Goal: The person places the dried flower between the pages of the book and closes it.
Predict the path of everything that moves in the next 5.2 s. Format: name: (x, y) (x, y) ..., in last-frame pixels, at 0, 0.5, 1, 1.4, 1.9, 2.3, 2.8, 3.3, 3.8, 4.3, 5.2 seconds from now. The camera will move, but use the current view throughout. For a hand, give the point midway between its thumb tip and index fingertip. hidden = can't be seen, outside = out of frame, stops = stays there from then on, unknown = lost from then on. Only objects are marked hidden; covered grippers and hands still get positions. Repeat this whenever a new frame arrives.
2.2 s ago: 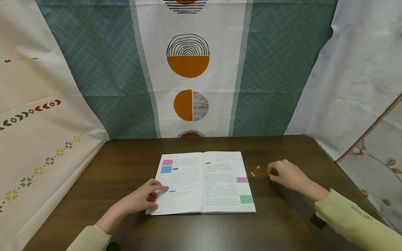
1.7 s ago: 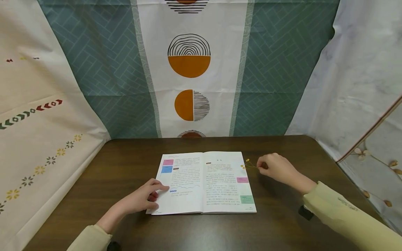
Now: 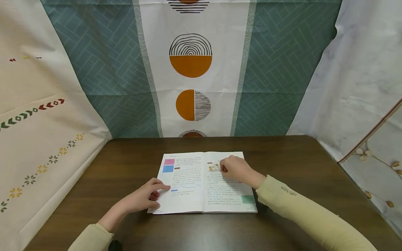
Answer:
left hand: (163, 199) (164, 199) (164, 199) (164, 199) (164, 199) (164, 199) (164, 199) (164, 199) (164, 199) (161, 195) (158, 189)
right hand: (221, 173) (222, 175) (222, 175) (223, 178) (228, 178) (238, 178) (247, 188) (248, 190) (249, 192) (250, 197) (250, 199)

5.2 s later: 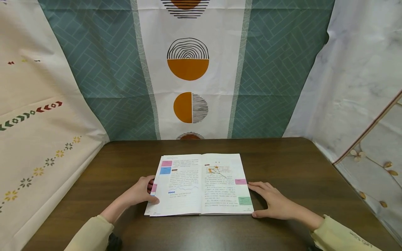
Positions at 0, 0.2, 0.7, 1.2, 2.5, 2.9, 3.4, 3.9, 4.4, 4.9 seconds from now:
left hand: (155, 191) (155, 190) (156, 188) (155, 186) (156, 183) (155, 181) (156, 171) (159, 164) (167, 156) (181, 151)

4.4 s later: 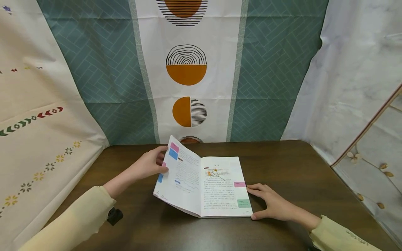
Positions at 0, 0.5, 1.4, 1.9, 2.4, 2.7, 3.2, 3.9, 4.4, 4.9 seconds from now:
paperback book with illustrated cover: (202, 184) (205, 183) (215, 185) (217, 184) (216, 185) (218, 184) (218, 184) (221, 184) stops
left hand: (166, 159) (180, 154) (202, 154) (203, 159) (195, 156) (199, 158) (210, 159) (233, 167) (240, 174) (243, 179)

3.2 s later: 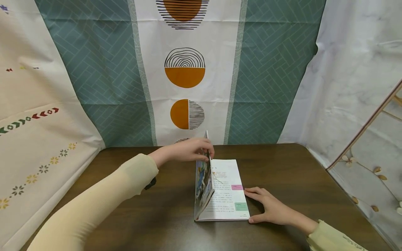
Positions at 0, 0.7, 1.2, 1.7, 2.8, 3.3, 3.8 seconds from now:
left hand: (208, 161) (231, 170) (238, 177) (241, 182) (240, 188) stops

